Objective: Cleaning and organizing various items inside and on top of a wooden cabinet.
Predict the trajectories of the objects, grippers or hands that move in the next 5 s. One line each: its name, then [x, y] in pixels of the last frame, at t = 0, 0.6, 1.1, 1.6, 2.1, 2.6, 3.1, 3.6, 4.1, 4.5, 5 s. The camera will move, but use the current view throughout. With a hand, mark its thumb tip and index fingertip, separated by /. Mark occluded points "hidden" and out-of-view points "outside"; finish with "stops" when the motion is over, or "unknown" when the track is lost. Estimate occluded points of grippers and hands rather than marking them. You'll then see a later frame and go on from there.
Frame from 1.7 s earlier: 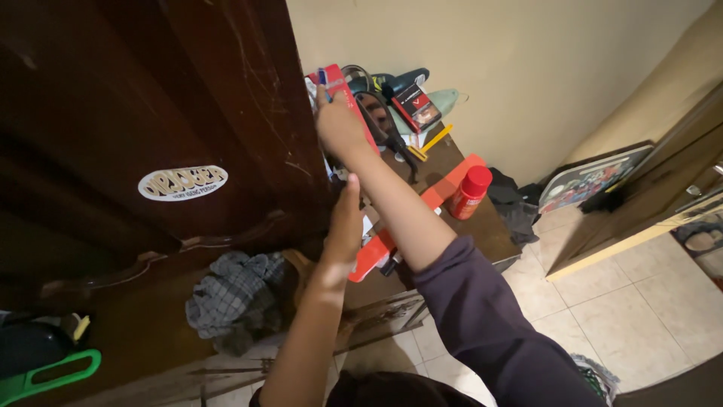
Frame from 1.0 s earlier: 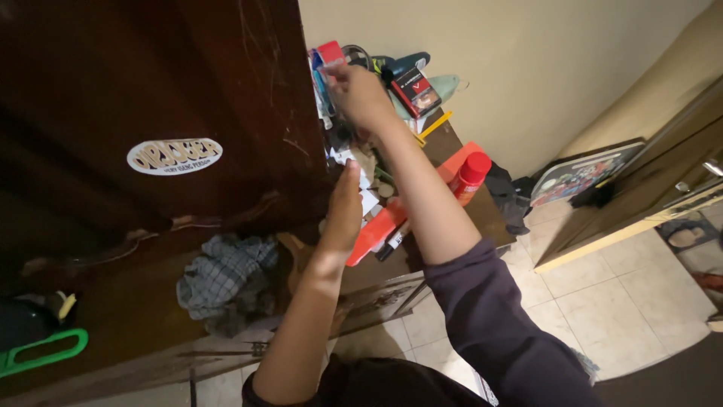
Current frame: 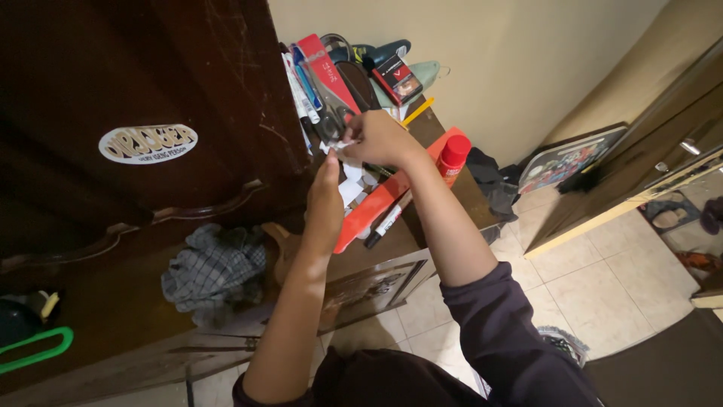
long red plastic strip: [393, 188] [390, 195] [383, 186] [386, 158] [363, 71] [313, 68] [309, 96] [303, 111] [304, 97] stops
white marker with black cap: [386, 223] [386, 223] [366, 220] [367, 170] [354, 47] [313, 13] [298, 63] [294, 79] [306, 73] [307, 68] [294, 71]
folded white paper: [351, 190] [351, 190] [351, 190] [351, 190] [351, 190] [334, 197] stops
left hand: [330, 160]/[336, 150] [337, 162]/[344, 150] [336, 163]/[353, 152] [344, 165]/[350, 142] [334, 177]/[335, 154] [350, 193]/[343, 170] [344, 198]/[342, 175] [347, 197]/[344, 176] [348, 196]/[344, 177] [348, 194]/[342, 175] [341, 194]/[340, 175]
right hand: [346, 155]/[350, 143] [388, 212]/[377, 199] [387, 222]/[364, 207] [385, 181]/[375, 163] [365, 74]/[371, 23] [319, 29]/outside [291, 69]/[299, 48] [302, 84]/[314, 61] [319, 88]/[322, 73] [313, 81]/[320, 73] [314, 73]/[306, 66]

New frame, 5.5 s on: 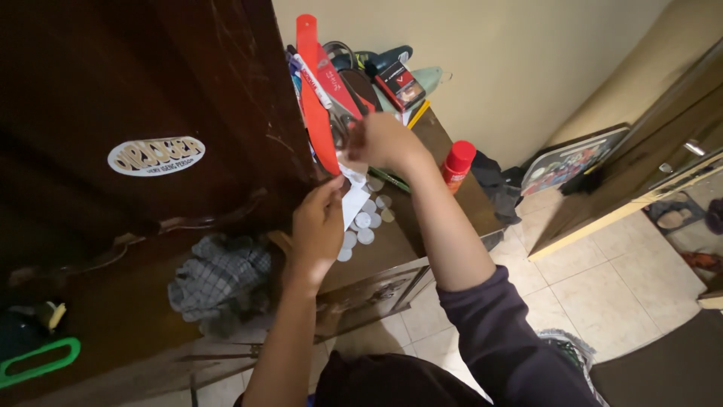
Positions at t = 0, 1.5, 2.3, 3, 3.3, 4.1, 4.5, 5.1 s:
crumpled white tissue: [354, 173] [353, 162] [358, 155] [354, 146] [359, 125] [374, 154] [375, 175] [364, 173]
folded white paper: [354, 202] [354, 205] [355, 202] [357, 202] [358, 201] [370, 181] [374, 193] [363, 179]
left hand: [337, 192]/[341, 177] [364, 220]/[350, 191] [357, 211]/[345, 189] [358, 211]/[348, 188] [360, 211]/[351, 189] [365, 188]/[361, 164] [357, 185]/[351, 164] [339, 199]/[340, 185]
right hand: [349, 159]/[354, 149] [368, 170]/[356, 154] [365, 168]/[349, 150] [350, 122]/[342, 124] [357, 101]/[353, 103] [395, 158]/[377, 145] [384, 200]/[381, 176] [378, 188]/[375, 177]

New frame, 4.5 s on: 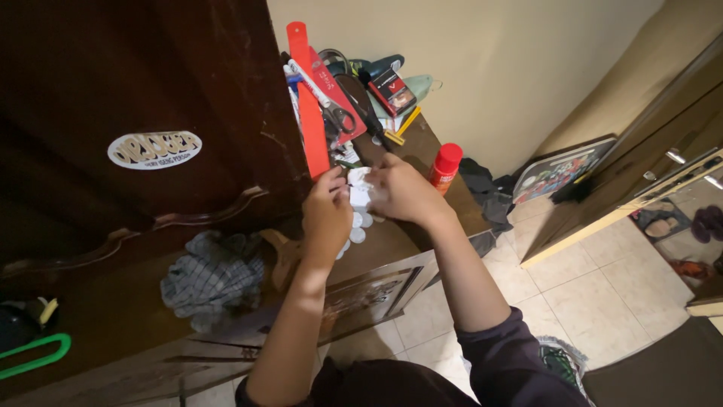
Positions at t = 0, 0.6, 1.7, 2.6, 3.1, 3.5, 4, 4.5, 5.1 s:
crumpled white tissue: [359, 179] [350, 177] [352, 157] stops
folded white paper: [359, 197] [349, 183] hidden hidden hidden hidden hidden hidden hidden
pile of coins: [359, 223] [359, 223] [314, 234] [357, 196] [366, 202] [376, 199] [365, 192] [353, 182] [370, 190]
green pen: [380, 176] [380, 176] [380, 176] [380, 176] [380, 176] [380, 176] [399, 172] [400, 167] [392, 173]
left hand: [343, 189]/[339, 169] [325, 203]/[326, 189] [303, 233]/[294, 212] [322, 231]/[310, 215] [345, 235]/[340, 224] [360, 237]/[357, 219] [357, 227]/[354, 215] stops
right hand: [369, 204]/[367, 180] [365, 193]/[362, 182] [327, 220]/[320, 215] [342, 228]/[337, 216] [372, 206]/[370, 193] [376, 227]/[391, 190] [361, 212]/[376, 175] [352, 186]/[369, 149] [406, 185]/[400, 173]

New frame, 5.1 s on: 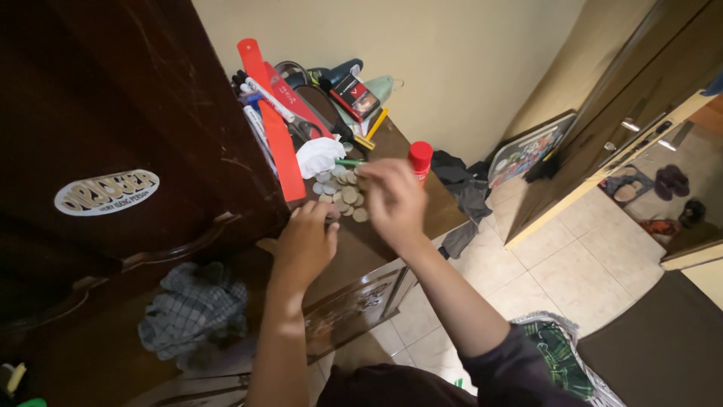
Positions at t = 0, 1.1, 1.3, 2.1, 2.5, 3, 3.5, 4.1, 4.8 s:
pile of coins: [341, 191] [354, 185] [354, 184] [333, 208] stops
red spray can: [419, 161] [374, 132] [360, 135] [349, 148] stops
gray checked cloth: [193, 312] [193, 312] [193, 312] [193, 312] [179, 334] [223, 280] [395, 193] [390, 211] [444, 190]
Y-shaped wooden slingshot frame: [267, 245] [267, 245] [267, 245] [267, 245] [267, 245] [267, 245] [285, 254] [362, 232] [393, 197]
left hand: [336, 224]/[335, 216] [352, 203]/[355, 188] [346, 195]/[350, 183] [246, 208]/[253, 201] [198, 247]/[194, 238] [141, 293]/[138, 283] [297, 266]/[269, 247] [359, 230]/[350, 221] [385, 216]/[383, 202]
right hand: [375, 180]/[366, 170] [370, 155]/[376, 119] [358, 158]/[366, 122] [305, 225]/[295, 222] [222, 332]/[200, 300] [242, 281]/[236, 254] [422, 178]/[402, 163] [387, 213]/[406, 161] [465, 165]/[442, 157]

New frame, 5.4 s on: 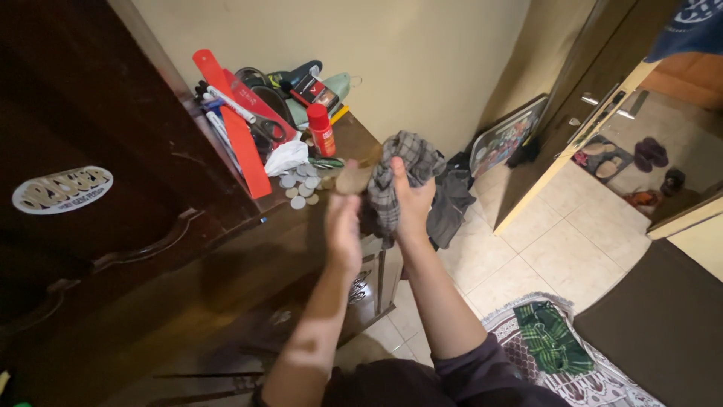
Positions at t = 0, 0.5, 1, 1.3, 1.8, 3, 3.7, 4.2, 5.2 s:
red spray can: [321, 130] [321, 130] [321, 130] [321, 130] [321, 130] [321, 130] [321, 130] [351, 117] hidden
gray checked cloth: [401, 177] [399, 180] [420, 183] [433, 179] [419, 181] [356, 132] [371, 172] [376, 166] [321, 152]
Y-shaped wooden slingshot frame: [352, 183] [358, 179] [372, 195] [340, 190] [285, 166] [299, 176] [295, 181] stops
left hand: [354, 196]/[357, 167] [360, 191]/[366, 198] [362, 200]/[365, 214] [330, 196]/[336, 208] [293, 171]/[296, 179] [323, 197]/[290, 181] [327, 200]/[311, 188] [326, 203]/[312, 193] [330, 200]/[317, 194]
right hand: [398, 161]/[403, 153] [403, 166]/[400, 161] [439, 150]/[423, 154] [457, 156]/[444, 151] [432, 159]/[423, 155] [351, 155]/[330, 129] [383, 197]/[363, 172] [373, 158]/[365, 112] [328, 150]/[311, 136]

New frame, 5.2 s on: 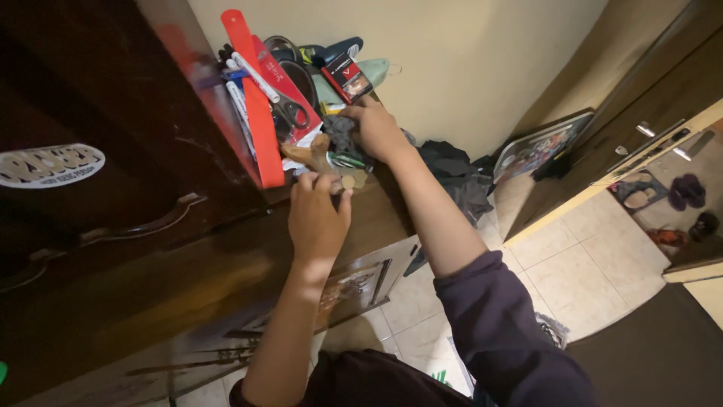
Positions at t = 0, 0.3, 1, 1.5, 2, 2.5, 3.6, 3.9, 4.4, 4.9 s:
gray checked cloth: [348, 136] [387, 156] [355, 228] [272, 293] [340, 228] [241, 287] [244, 285] [134, 278] [74, 186] outside
left hand: [350, 192]/[337, 182] [348, 193]/[342, 183] [313, 205]/[322, 193] [236, 241]/[243, 230] [189, 279]/[199, 269] [197, 288]/[200, 269] [182, 312]/[179, 297] [99, 330]/[98, 312] [17, 336]/outside [45, 290]/outside
right hand: [356, 134]/[340, 115] [395, 154]/[395, 131] [353, 238]/[365, 218] [244, 299]/[242, 271] [338, 236]/[343, 210] [235, 309]/[224, 288] [239, 302]/[228, 282] [156, 284]/[137, 259] [90, 216]/[31, 210] [42, 144]/outside

